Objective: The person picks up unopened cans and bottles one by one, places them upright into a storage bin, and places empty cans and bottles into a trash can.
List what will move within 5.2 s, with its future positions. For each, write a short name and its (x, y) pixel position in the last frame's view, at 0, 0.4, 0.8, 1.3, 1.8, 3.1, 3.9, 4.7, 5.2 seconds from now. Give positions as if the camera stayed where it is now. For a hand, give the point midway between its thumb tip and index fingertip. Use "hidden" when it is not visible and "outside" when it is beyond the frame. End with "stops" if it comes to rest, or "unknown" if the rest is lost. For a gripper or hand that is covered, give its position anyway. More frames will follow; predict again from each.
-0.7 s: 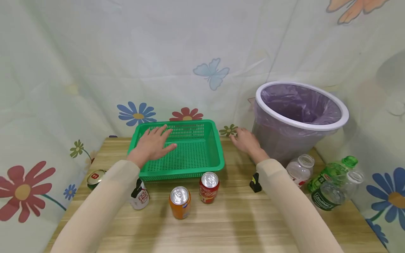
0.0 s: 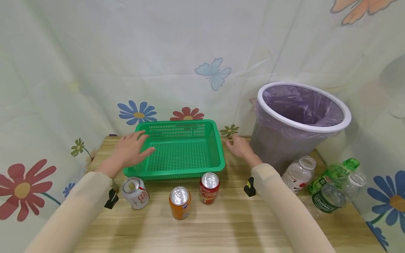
green and gold drink can: (104, 186) (104, 186) (104, 186) (104, 186) (104, 186) (106, 184) (107, 184) (108, 183) (106, 177)
left hand: (156, 141) (139, 150) (126, 159) (118, 167) (115, 172) (114, 177) (114, 178) (115, 178) (114, 174)
right hand: (230, 138) (227, 139) (222, 142) (221, 142) (220, 143) (220, 145) stops

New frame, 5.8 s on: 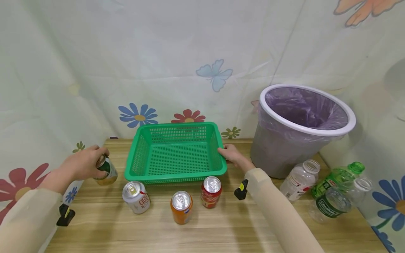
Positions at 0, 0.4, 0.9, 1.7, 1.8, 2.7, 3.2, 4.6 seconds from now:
green and gold drink can: (105, 170) (108, 162) (116, 150) (140, 144) (143, 144) (151, 150) stops
left hand: (115, 165) (117, 156) (126, 145) (149, 140) (152, 140) (160, 146) stops

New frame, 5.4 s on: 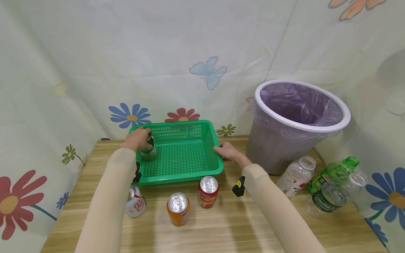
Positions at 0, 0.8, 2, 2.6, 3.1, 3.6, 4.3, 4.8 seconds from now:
left hand: (157, 141) (157, 135) (157, 135) (156, 128) (155, 127) (156, 129) (157, 138) (154, 154)

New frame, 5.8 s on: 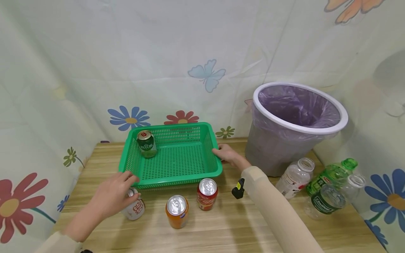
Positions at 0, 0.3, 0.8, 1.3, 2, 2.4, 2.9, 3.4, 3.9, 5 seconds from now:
left hand: (144, 186) (141, 191) (141, 196) (141, 199) (141, 201) stops

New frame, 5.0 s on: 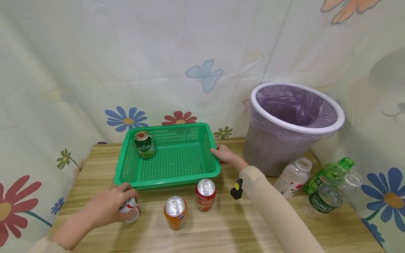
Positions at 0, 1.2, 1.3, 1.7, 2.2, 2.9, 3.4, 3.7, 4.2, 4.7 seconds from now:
white Diet Coke can: (130, 208) (125, 197) (125, 195) (126, 189) (126, 183) (129, 176) (133, 171) (134, 169) (137, 166) (139, 164)
left hand: (140, 205) (133, 192) (133, 191) (134, 185) (135, 178) (137, 171) (142, 166) (143, 165) (147, 162) (149, 160)

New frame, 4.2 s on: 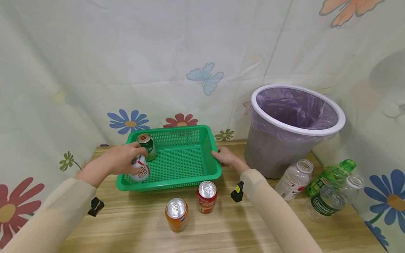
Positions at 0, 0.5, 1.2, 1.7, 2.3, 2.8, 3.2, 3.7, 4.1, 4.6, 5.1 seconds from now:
white Diet Coke can: (139, 168) (140, 166) (145, 164) (145, 165) (144, 164) (145, 165) (145, 166) (145, 165) stops
left hand: (148, 163) (151, 161) (155, 160) (156, 160) (154, 160) (155, 160) (154, 160) (156, 159) (156, 158) stops

